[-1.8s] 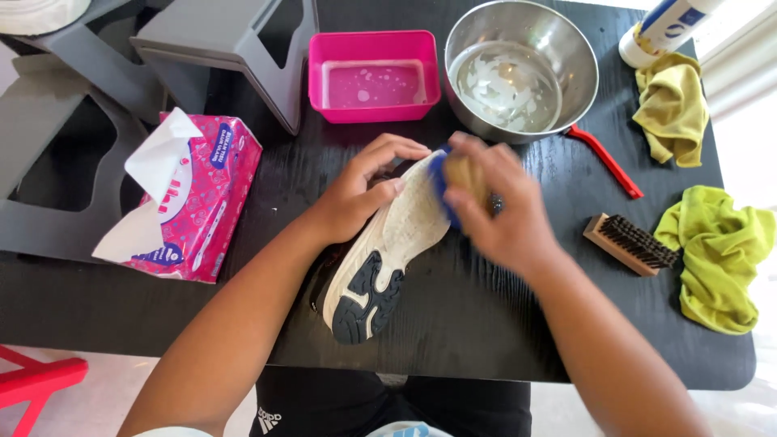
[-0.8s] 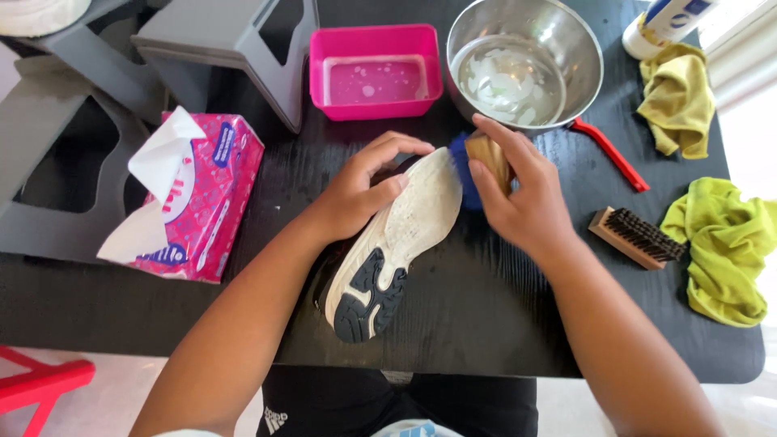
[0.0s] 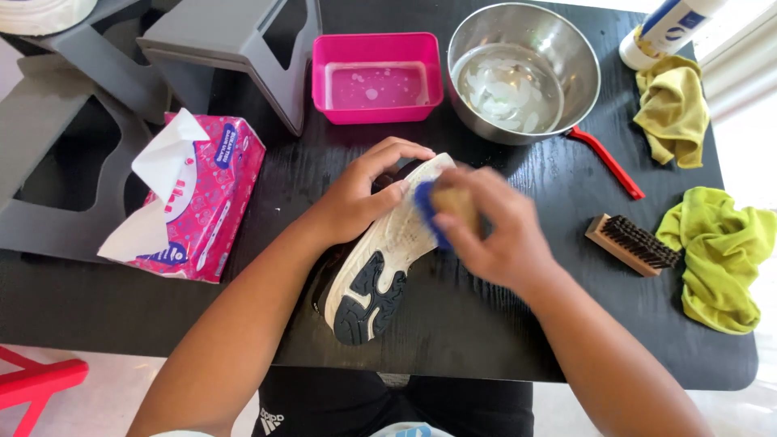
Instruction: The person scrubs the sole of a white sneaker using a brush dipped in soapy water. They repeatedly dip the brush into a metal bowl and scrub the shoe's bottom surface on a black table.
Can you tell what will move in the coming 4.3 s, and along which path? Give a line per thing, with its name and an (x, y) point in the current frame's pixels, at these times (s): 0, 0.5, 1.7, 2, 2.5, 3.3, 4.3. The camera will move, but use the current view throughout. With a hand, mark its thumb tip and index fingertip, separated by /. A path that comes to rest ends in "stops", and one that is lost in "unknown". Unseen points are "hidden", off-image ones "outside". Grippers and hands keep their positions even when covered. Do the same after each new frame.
wooden brush with blue bristles: (447, 212) (420, 236) (477, 172) (467, 180) (474, 180) (466, 191) (404, 260)
right hand: (437, 217)/(435, 173) (411, 245)/(403, 214) (466, 171)/(468, 133) (458, 182)/(460, 142) (467, 182)/(466, 141) (458, 192)/(453, 152) (394, 287)/(390, 258)

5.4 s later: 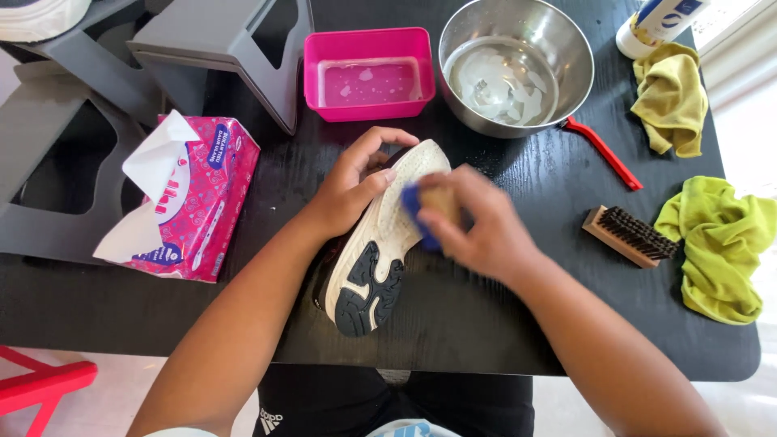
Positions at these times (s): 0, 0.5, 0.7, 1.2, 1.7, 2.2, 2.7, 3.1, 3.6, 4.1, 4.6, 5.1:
sneaker with white and black sole: (381, 238) (379, 244) (377, 247) (379, 247) (380, 246) (380, 245) (375, 244) (377, 241) (378, 240) (378, 241) (381, 248) (375, 253)
wooden brush with blue bristles: (432, 212) (461, 189) (455, 196) (467, 183) (457, 193) (455, 190) (405, 238) (409, 230) (428, 218) (427, 211) (475, 163) (453, 195)
left hand: (393, 168)/(414, 128) (400, 171)/(422, 142) (399, 174)/(421, 143) (402, 176)/(424, 146) (399, 179)/(421, 151) (400, 177)/(422, 147) (395, 175)/(419, 149) (395, 176)/(418, 151) (395, 176)/(418, 149) (392, 177)/(415, 151) (398, 185)/(420, 162) (399, 189)/(420, 165)
right hand: (419, 217)/(419, 179) (451, 184)/(453, 144) (442, 190)/(440, 151) (454, 176)/(455, 140) (450, 187)/(449, 148) (451, 186)/(441, 150) (395, 258)/(391, 244) (397, 252)/(398, 239) (413, 239)/(412, 221) (417, 222)/(406, 204) (462, 167)/(461, 137) (441, 193)/(434, 163)

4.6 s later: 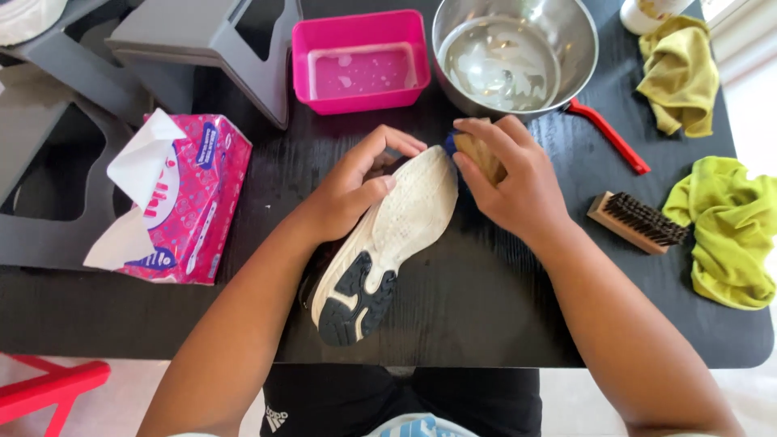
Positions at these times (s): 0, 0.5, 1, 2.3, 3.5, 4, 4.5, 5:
wooden brush with blue bristles: (475, 153) (453, 188) (469, 162) (430, 199) (459, 178) (439, 205) (466, 170) (436, 196)
left hand: (395, 180)/(418, 154) (395, 184)/(418, 158) (392, 178)/(413, 150) (396, 166)/(426, 141) (399, 178)/(426, 141) (397, 200)/(426, 142) stops
right hand: (462, 158)/(459, 127) (440, 186)/(431, 155) (468, 152)/(457, 120) (417, 200)/(418, 176) (454, 167)/(452, 129) (430, 209)/(425, 172) (463, 165)/(458, 130) (428, 204)/(423, 163)

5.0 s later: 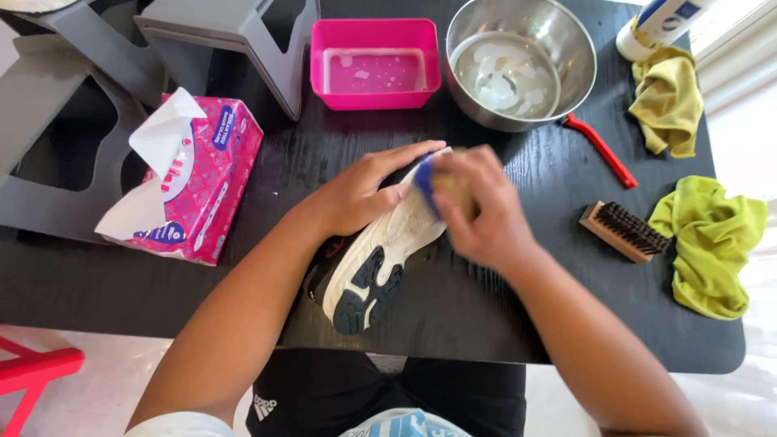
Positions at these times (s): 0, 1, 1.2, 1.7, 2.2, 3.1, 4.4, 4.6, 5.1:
sneaker with white and black sole: (379, 240) (372, 240) (380, 235) (383, 230) (386, 226) (387, 235) (388, 230) (395, 234) (390, 240)
wooden brush with blue bristles: (446, 191) (460, 193) (491, 157) (455, 197) (407, 235) (472, 166) (552, 148) (533, 153) (471, 168)
left hand: (409, 188)/(440, 143) (394, 179)/(435, 134) (395, 180)/(432, 136) (401, 170)/(440, 131) (400, 170)/(436, 130) (405, 182)/(442, 137) (398, 176)/(434, 135) (411, 186)/(445, 141) (417, 185)/(448, 144)
right hand: (437, 197)/(435, 158) (452, 196)/(447, 153) (477, 158)/(482, 118) (445, 203)/(452, 166) (393, 250)/(391, 219) (458, 165)/(464, 133) (543, 150)/(574, 109) (540, 143)/(554, 106) (466, 169)/(505, 121)

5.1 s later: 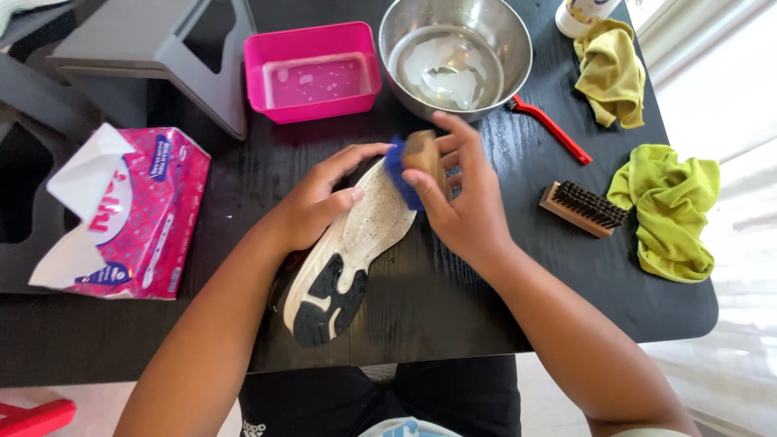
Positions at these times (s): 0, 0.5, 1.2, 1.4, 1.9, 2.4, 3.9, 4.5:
wooden brush with blue bristles: (416, 169) (426, 165) (425, 181) (430, 176) (423, 174) (406, 172) (403, 190) (415, 173)
left hand: (363, 193)/(393, 147) (355, 190)/(387, 146) (354, 189)/(378, 144) (354, 188)/(379, 143) (351, 191)/(378, 145) (346, 193)/(371, 144) (352, 177)/(381, 133) (354, 180)/(382, 135)
right hand: (411, 170)/(442, 117) (419, 154)/(422, 112) (422, 177)/(410, 140) (429, 173)/(421, 127) (420, 185)/(426, 122) (409, 188)/(388, 146) (406, 188)/(390, 154) (420, 168)/(407, 130)

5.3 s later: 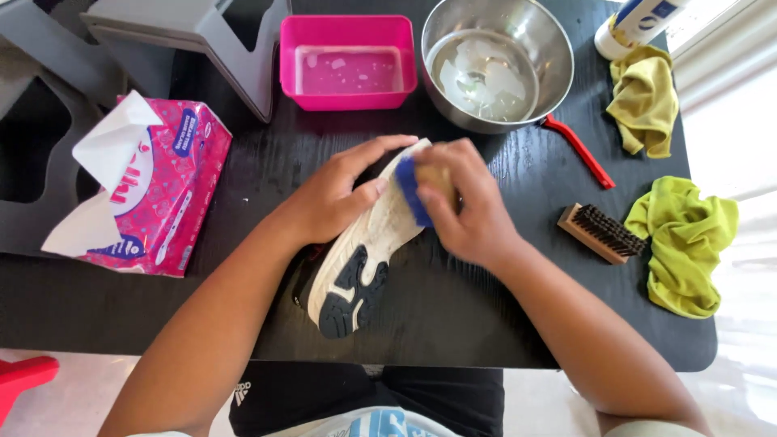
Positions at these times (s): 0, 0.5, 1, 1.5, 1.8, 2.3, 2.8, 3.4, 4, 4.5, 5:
wooden brush with blue bristles: (426, 189) (460, 162) (432, 192) (444, 175) (436, 183) (424, 216) (416, 205) (389, 250) (431, 203) (411, 225) (434, 195)
right hand: (425, 190)/(418, 151) (448, 163)/(447, 130) (421, 198)/(417, 165) (451, 174)/(445, 127) (431, 197)/(428, 151) (414, 239)/(409, 191) (407, 225)/(396, 175) (382, 267)/(365, 232) (418, 217)/(425, 173) (396, 241)/(396, 199) (419, 207)/(419, 178)

